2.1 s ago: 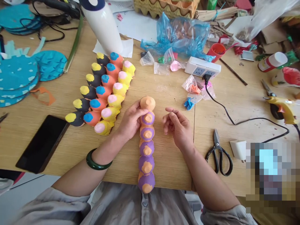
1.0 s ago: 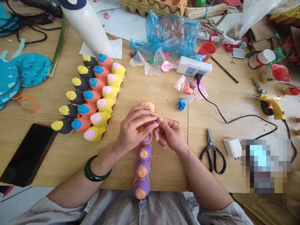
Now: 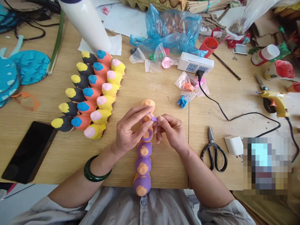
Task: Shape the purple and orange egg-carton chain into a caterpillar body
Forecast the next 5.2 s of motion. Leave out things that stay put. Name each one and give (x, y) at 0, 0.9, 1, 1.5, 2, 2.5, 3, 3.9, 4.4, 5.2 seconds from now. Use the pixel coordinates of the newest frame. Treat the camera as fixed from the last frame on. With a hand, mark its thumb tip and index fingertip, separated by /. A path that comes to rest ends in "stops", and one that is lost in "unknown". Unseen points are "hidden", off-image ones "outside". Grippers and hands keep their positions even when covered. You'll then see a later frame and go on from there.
left hand: (151, 120)/(156, 110) (150, 120)/(154, 122) (150, 121)/(155, 115) (149, 120)/(155, 111) (151, 121)/(154, 111) (154, 123)/(156, 115) (148, 117)/(150, 116) (144, 115)/(151, 106) (152, 118)/(139, 98) (149, 118)/(148, 106)
right hand: (157, 116)/(155, 127) (154, 120)/(152, 127) (156, 117)/(153, 126) (155, 118)/(151, 126) (156, 116)/(152, 126) (156, 116)/(153, 127) (152, 120)/(150, 125) (159, 112)/(159, 119) (152, 114)/(154, 118) (156, 116)/(154, 118)

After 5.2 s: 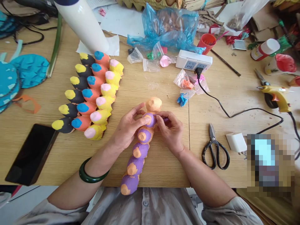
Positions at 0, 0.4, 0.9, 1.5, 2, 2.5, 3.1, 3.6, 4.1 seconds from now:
purple and orange egg-carton chain: (143, 144) (137, 146) (136, 147) (133, 148) stops
left hand: (149, 117)/(147, 105) (147, 110)/(149, 110) unknown
right hand: (155, 115)/(154, 117) (151, 123)/(143, 121) (154, 115)/(150, 121) (147, 120)/(152, 131) (149, 119)/(153, 132) stops

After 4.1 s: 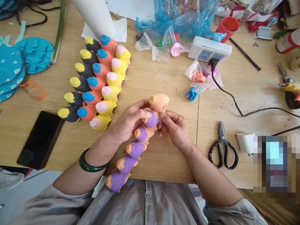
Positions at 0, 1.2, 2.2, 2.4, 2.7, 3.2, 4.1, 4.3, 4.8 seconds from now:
left hand: (158, 113)/(158, 108) (159, 115)/(152, 114) (159, 118)/(156, 113) (158, 115)/(157, 112) (160, 116)/(157, 112) (161, 114)/(158, 111) (160, 120)/(161, 111) (161, 123)/(160, 113) (159, 121)/(159, 111)

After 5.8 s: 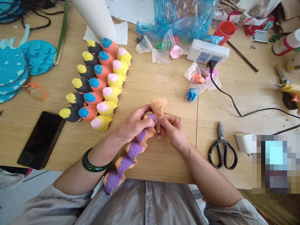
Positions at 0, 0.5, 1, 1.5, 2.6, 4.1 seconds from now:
purple and orange egg-carton chain: (139, 142) (140, 142) (142, 141) (142, 139) (143, 135) (146, 145)
small piece of purple clay: hidden hidden (165, 122) hidden hidden (159, 112)
left hand: (159, 123)/(160, 115) (160, 122)/(162, 113) (160, 121)/(163, 110) (159, 116)/(161, 105) (154, 115)/(154, 95) (158, 112)/(161, 108)
right hand: (155, 114)/(158, 129) (158, 112)/(160, 128) (160, 111)/(162, 124) (158, 110)/(162, 125) (157, 112)/(158, 119) (159, 112)/(160, 112)

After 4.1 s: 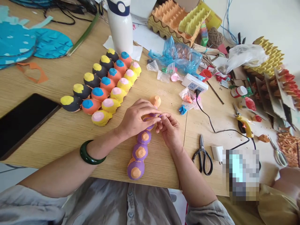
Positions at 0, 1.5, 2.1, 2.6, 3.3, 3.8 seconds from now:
small piece of purple clay: (160, 116) (162, 120) (164, 116) (166, 125) (160, 118) (161, 117)
left hand: (159, 116)/(161, 113) (160, 119)/(162, 120) (157, 111)/(160, 112) (158, 110)/(160, 112) (156, 117)/(165, 116) (154, 111)/(149, 99)
right hand: (162, 116)/(160, 117) (164, 118)/(159, 125) (165, 116)/(163, 116) (167, 118)/(164, 118) (160, 119)/(159, 120) (162, 116)/(159, 117)

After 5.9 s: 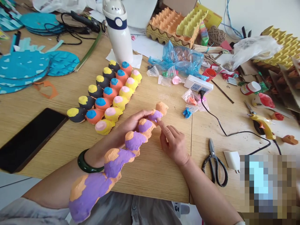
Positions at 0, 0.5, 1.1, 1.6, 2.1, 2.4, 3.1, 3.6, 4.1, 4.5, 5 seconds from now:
purple and orange egg-carton chain: (130, 148) (130, 152) (131, 152) (136, 156) (144, 158) (142, 161) (142, 163) (139, 160) (137, 161) (141, 162) (142, 163)
small piece of purple clay: hidden hidden hidden (163, 144) (168, 140) (168, 140) (168, 139) (168, 139) (168, 137) (169, 136) (169, 138)
right hand: (164, 131)/(157, 115) (162, 131)/(155, 116) (165, 126)/(159, 122) (162, 127)/(162, 133) (163, 125)/(163, 130) (156, 131)/(161, 133) (163, 126)/(165, 140) (165, 126)/(164, 134) (165, 126)/(165, 136) (167, 124)/(165, 136) (167, 123)/(166, 137)

